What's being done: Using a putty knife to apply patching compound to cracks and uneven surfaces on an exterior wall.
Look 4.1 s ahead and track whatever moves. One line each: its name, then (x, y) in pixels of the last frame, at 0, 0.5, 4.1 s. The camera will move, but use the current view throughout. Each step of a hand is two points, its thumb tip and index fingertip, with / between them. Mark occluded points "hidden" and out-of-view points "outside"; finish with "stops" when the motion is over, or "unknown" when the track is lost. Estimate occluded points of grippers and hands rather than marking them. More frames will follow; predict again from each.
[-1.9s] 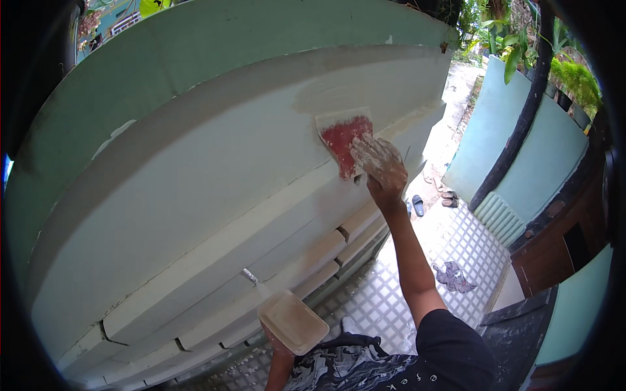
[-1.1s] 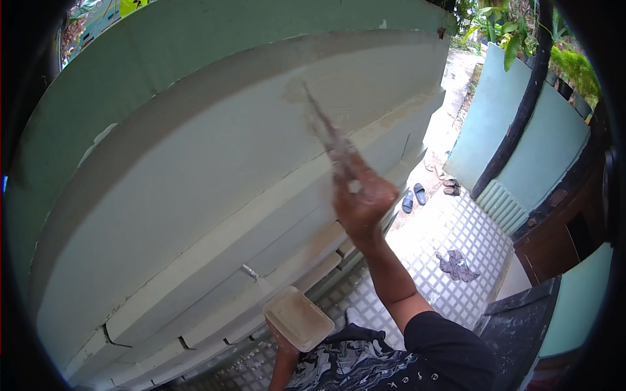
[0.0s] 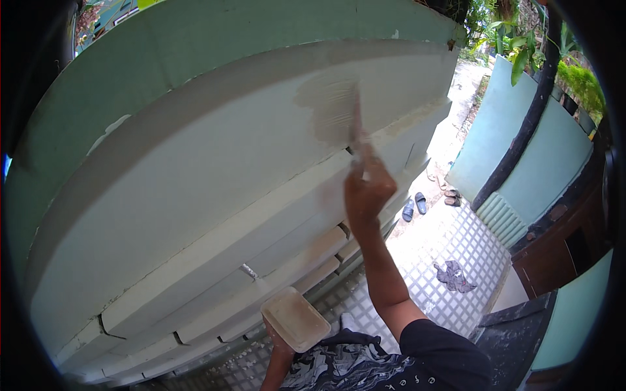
red putty knife: (358, 122) (353, 87) (391, 102)
right hand: (363, 160)/(365, 146) (354, 131)/(359, 108) (382, 137)/(390, 114)

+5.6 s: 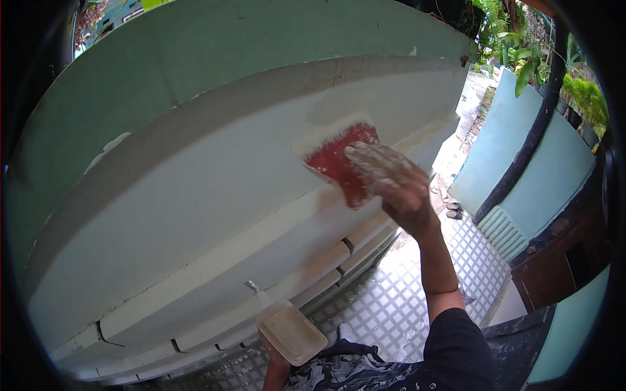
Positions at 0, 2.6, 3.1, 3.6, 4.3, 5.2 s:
red putty knife: (347, 159) (350, 196) (357, 159) (354, 171) (440, 120) (324, 197)
right hand: (365, 180)/(362, 177) (350, 213)/(355, 194) (376, 185)/(379, 156) (352, 197)/(363, 169) (436, 140)/(439, 129) (345, 217)/(349, 195)

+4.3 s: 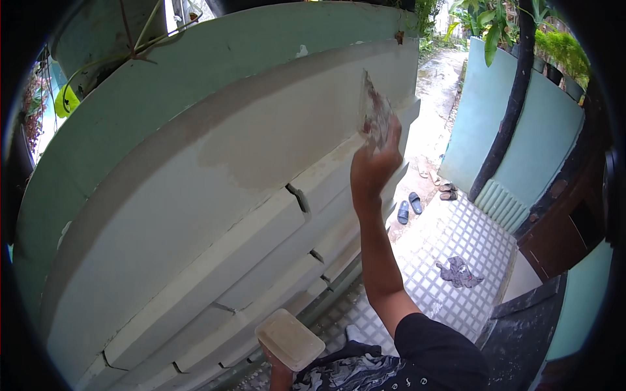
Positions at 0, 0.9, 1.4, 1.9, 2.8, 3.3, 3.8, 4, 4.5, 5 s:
red putty knife: (375, 112) (242, 228) (250, 218) (215, 243) (252, 162) (296, 315) (311, 335) (306, 334) (318, 313) (315, 306)
rectangular plastic tub of patching compound: hidden hidden hidden hidden (286, 343) (285, 334) (307, 329) (311, 322) (315, 314) (309, 333)
right hand: (373, 137)/(377, 123) (272, 242)/(263, 223) (304, 223)/(296, 207) (257, 260)/(241, 234) (271, 205)/(280, 176) (308, 323)/(311, 313) (317, 346)/(319, 330) (313, 343)/(311, 327) (329, 312)/(323, 301) (333, 302)/(320, 293)

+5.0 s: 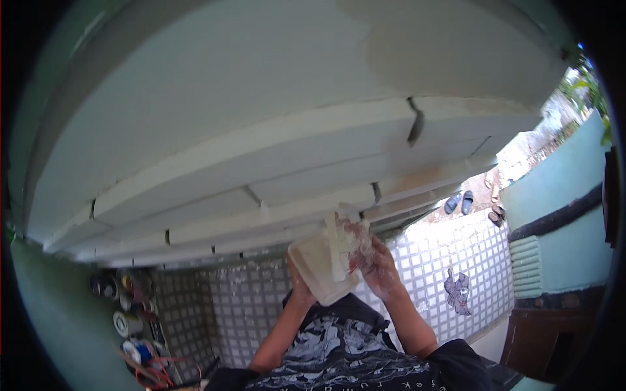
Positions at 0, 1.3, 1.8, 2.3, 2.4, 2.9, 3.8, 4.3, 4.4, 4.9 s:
red putty knife: (349, 244) (352, 6) (350, 13) (335, 18) (339, 56) (303, 72) (437, 29) (391, 91) (414, 95) (238, 108)
rectangular plastic tub of patching compound: (322, 266) (262, 296) hidden hidden hidden hidden hidden (254, 303) (253, 303) (262, 298)
left hand: (287, 254)/(315, 241) (225, 291)/(254, 272) unknown
right hand: (370, 251)/(360, 233) (372, 50)/(344, 11) (376, 55)/(347, 17) (359, 65)/(326, 28) (354, 94)/(327, 65) (335, 105)/(300, 79) (424, 63)/(455, 18) (359, 113)/(372, 73) (379, 112)/(401, 75) (272, 143)/(259, 111)

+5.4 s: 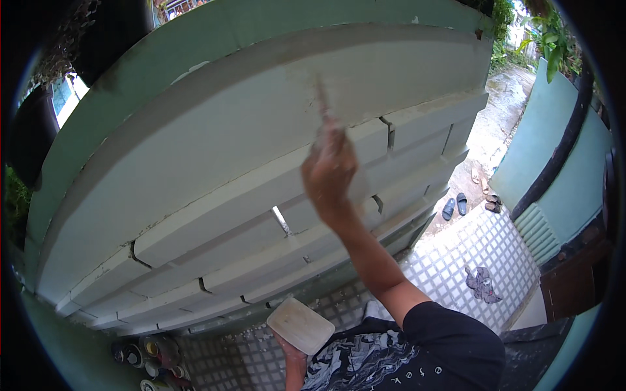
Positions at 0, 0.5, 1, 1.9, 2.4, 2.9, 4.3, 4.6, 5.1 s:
red putty knife: (325, 109) (395, 113) (381, 108) (288, 122) (252, 138) (317, 101) (360, 98) (334, 88) (362, 83)
right hand: (322, 141)/(326, 113) (394, 126)/(419, 111) (373, 117)/(401, 100) (304, 143)/(289, 113) (285, 153)/(268, 127) (333, 132)/(328, 106) (355, 118)/(364, 95) (340, 122)/(334, 89) (352, 114)/(354, 79)

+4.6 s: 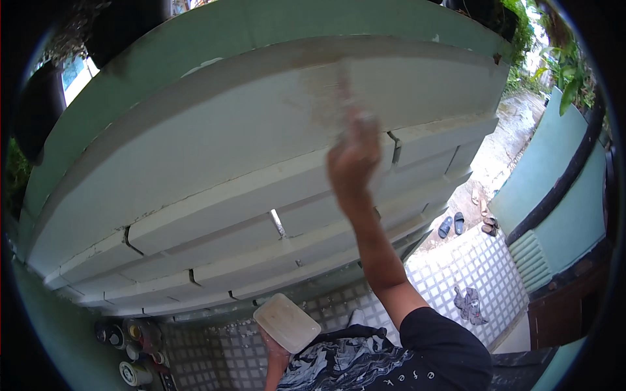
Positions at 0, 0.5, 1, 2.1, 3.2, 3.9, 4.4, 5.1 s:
red putty knife: (347, 98) (375, 96) (428, 103) (237, 146) (385, 114) (293, 210) (309, 275) (275, 183)
rectangular plastic tub of patching compound: (287, 323) (287, 322) (288, 321) (289, 317) (283, 325) (285, 315) (286, 307) (287, 321)
right hand: (349, 133)/(347, 99) (362, 126)/(368, 92) (412, 115)/(425, 96) (271, 163)/(249, 146) (369, 130)/(375, 106) (309, 238)/(306, 225) (320, 284)/(319, 273) (313, 186)/(290, 180)

